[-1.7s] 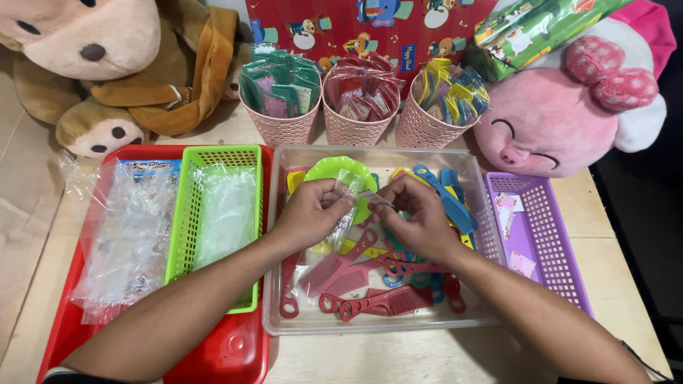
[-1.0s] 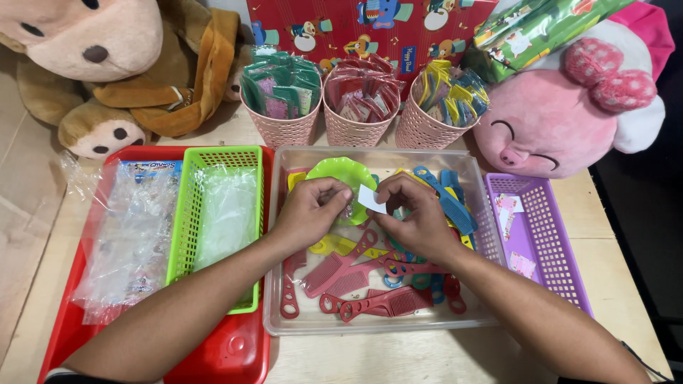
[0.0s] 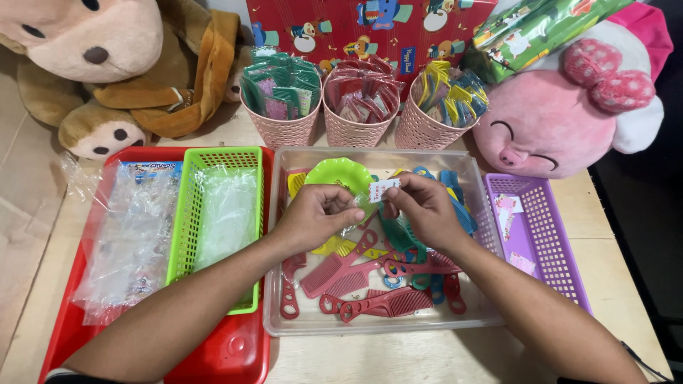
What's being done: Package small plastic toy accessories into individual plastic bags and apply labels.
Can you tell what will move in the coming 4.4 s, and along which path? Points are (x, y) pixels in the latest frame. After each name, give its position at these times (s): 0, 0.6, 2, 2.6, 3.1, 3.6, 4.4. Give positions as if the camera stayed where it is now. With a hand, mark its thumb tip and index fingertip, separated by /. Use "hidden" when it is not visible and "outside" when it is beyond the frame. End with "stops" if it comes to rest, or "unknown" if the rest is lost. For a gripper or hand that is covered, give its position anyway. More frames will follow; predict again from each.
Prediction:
small clear plastic bag: (356, 212) (356, 212) (355, 215) (356, 216) (358, 207) (356, 198) (390, 213)
small white paper label: (384, 190) (374, 197) (359, 210) (358, 210) (357, 203) (357, 195) (393, 212)
blue toy comb: (452, 203) (452, 203) (452, 203) (452, 203) (452, 203) (447, 188) (448, 190)
left hand: (361, 215)/(356, 213) (361, 214)/(358, 212) (360, 211)/(363, 209) (361, 218)/(363, 213) (364, 207)/(359, 220) (367, 199)/(364, 210) (395, 215)/(396, 223)
right hand: (388, 191)/(383, 200) (385, 196)/(380, 193) (373, 207)/(374, 199) (370, 211)/(372, 202) (384, 191)/(377, 184) (429, 214)/(433, 199) (438, 206)/(445, 190)

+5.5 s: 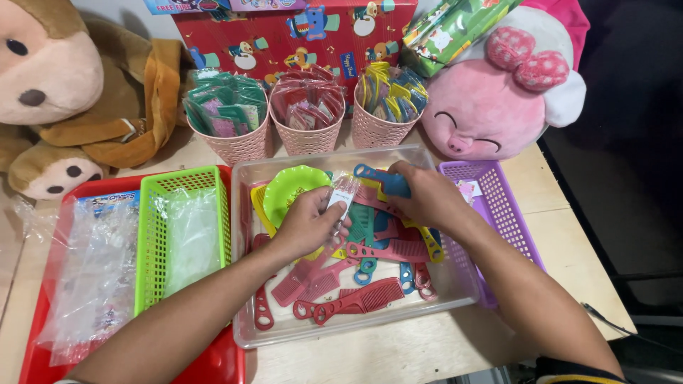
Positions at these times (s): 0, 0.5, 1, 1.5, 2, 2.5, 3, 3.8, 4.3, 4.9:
small clear plastic bag: (336, 211) (331, 209) (331, 210) (330, 211) (330, 204) (329, 200) (326, 205) (321, 205) stops
small white paper label: (339, 202) (334, 196) (336, 197) (335, 196) (333, 194) (331, 191) (330, 198) (322, 196) stops
red toy comb: (371, 198) (371, 198) (371, 198) (371, 198) (371, 186) (370, 178) (346, 193) (342, 194) (346, 195) (351, 200)
left hand: (344, 204)/(347, 212) (338, 198)/(340, 207) (342, 198)/(337, 212) (341, 199)/(338, 210) (337, 198)/(340, 204) (335, 194)/(335, 199) (340, 203)/(333, 211) (334, 195)/(329, 204) (336, 198)/(332, 205) (338, 200)/(334, 208)
right hand: (393, 204)/(392, 173) (395, 183)/(394, 167) (385, 178)/(391, 155) (385, 188)/(375, 171) (382, 195)/(379, 190) (380, 196)/(373, 188) (363, 201)/(357, 196) (349, 254)/(337, 253) unknown

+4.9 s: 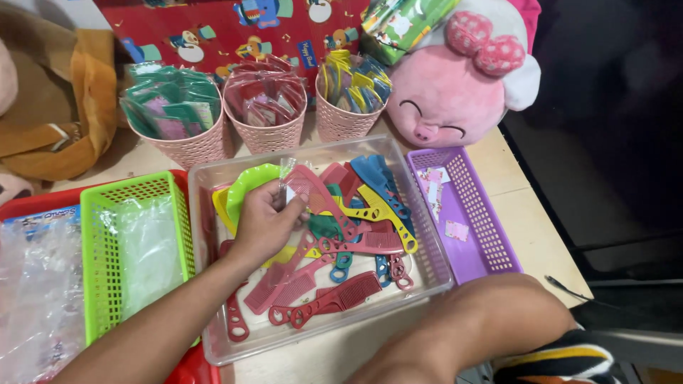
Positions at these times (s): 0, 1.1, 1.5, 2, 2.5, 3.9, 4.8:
red toy comb: (319, 198) (322, 184) (313, 193) (321, 180) (318, 179) (317, 185) (314, 190)
left hand: (306, 198)/(303, 207) (308, 195)/(305, 196) (299, 190)/(295, 199) (299, 190)/(299, 188) (305, 196)/(302, 192) (312, 203)/(307, 205) (320, 215)/(312, 221)
right hand: (363, 379)/outside (340, 190)/(326, 181) (317, 211)/(312, 178) (339, 179)/(330, 175) (335, 183)/(330, 167) (332, 187)/(321, 169) (329, 193)/(317, 172)

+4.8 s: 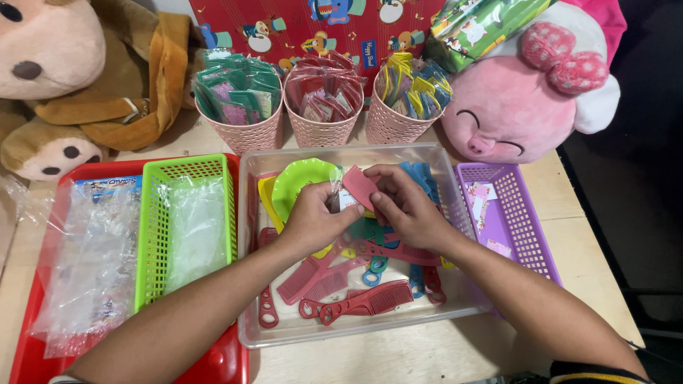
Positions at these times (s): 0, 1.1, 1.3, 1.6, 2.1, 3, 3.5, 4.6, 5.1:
left hand: (367, 216)/(358, 221) (363, 198)/(351, 216) (365, 200)/(352, 221) (365, 202)/(352, 224) (365, 201)/(349, 223) (367, 202)/(352, 221) (349, 187)/(349, 194) (348, 191)/(353, 184) (348, 199)/(356, 189)
right hand: (376, 195)/(366, 172) (370, 205)/(369, 185) (376, 203)/(368, 187) (373, 202)/(371, 187) (379, 201)/(371, 186) (382, 202)/(373, 189) (379, 185)/(370, 159) (380, 187)/(376, 169) (385, 185)/(384, 184)

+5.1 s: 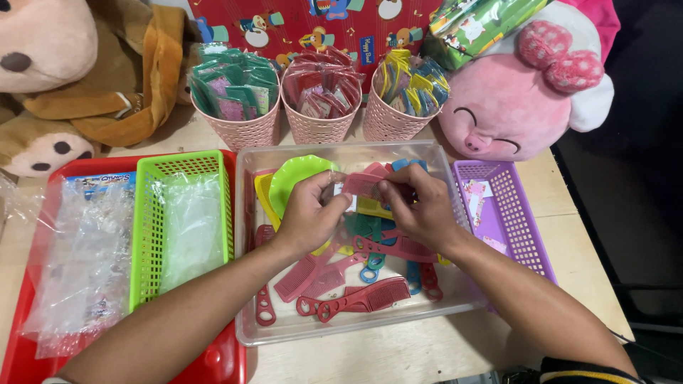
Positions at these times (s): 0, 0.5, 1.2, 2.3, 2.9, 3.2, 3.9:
red toy comb: (369, 186) (370, 179) (392, 166) (361, 187) (362, 178) (384, 166) (381, 166)
left hand: (346, 197)/(354, 187) (335, 180)/(341, 178) (349, 191)/(348, 179) (348, 187)/(347, 186) (347, 185)/(346, 179) (344, 187)/(345, 181) (345, 181)/(336, 189)
right hand: (383, 182)/(382, 182) (382, 187)/(387, 195) (384, 170)/(386, 184) (363, 201)/(366, 168) (371, 193)/(369, 163) (385, 178)/(377, 175) (384, 185)/(375, 179)

